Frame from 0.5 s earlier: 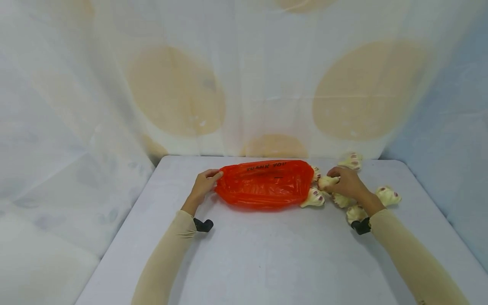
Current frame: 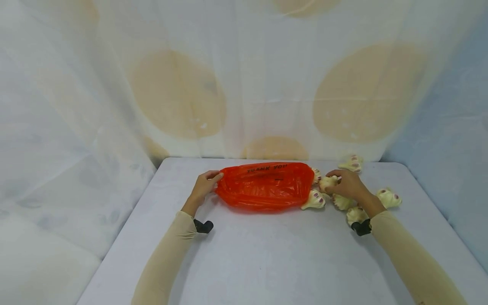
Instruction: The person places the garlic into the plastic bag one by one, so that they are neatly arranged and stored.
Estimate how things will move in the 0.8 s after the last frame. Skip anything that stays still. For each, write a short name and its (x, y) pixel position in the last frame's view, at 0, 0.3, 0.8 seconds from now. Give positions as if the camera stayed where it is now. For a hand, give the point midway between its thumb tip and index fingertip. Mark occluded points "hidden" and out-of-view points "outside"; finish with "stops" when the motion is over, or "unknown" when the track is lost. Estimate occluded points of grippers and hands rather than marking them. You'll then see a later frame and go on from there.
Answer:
white garlic bulb: (328, 184) (329, 181) (327, 170)
right hand: (326, 183) (329, 180) (326, 170)

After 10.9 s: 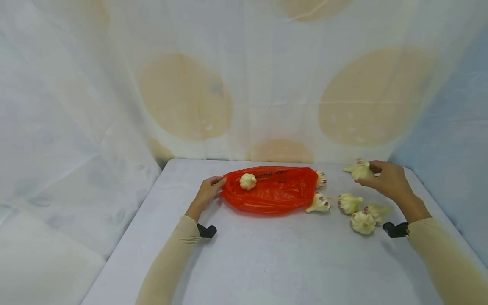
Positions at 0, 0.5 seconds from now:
white garlic bulb: (362, 172) (319, 161)
right hand: (363, 173) (318, 160)

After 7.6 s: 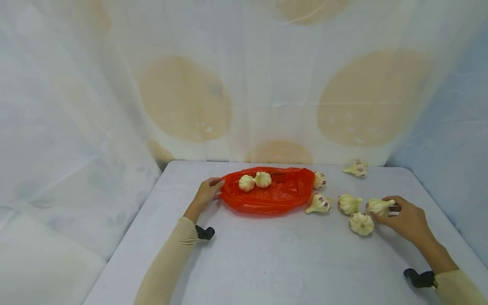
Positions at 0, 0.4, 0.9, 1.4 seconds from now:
white garlic bulb: (378, 207) (366, 185) (327, 171) hidden
right hand: (378, 207) (366, 186) (326, 172) unknown

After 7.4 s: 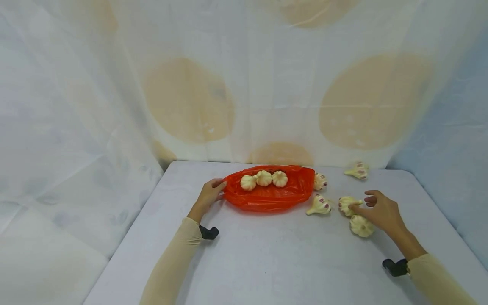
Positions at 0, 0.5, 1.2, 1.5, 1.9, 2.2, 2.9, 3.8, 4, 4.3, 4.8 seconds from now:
white garlic bulb: (348, 206) (348, 205) (347, 201) (347, 201) (349, 194) (345, 189) (320, 172) (297, 175) stops
right hand: (360, 199) (353, 202) (346, 201) (347, 201) (347, 194) (342, 190) (319, 173) (297, 175) stops

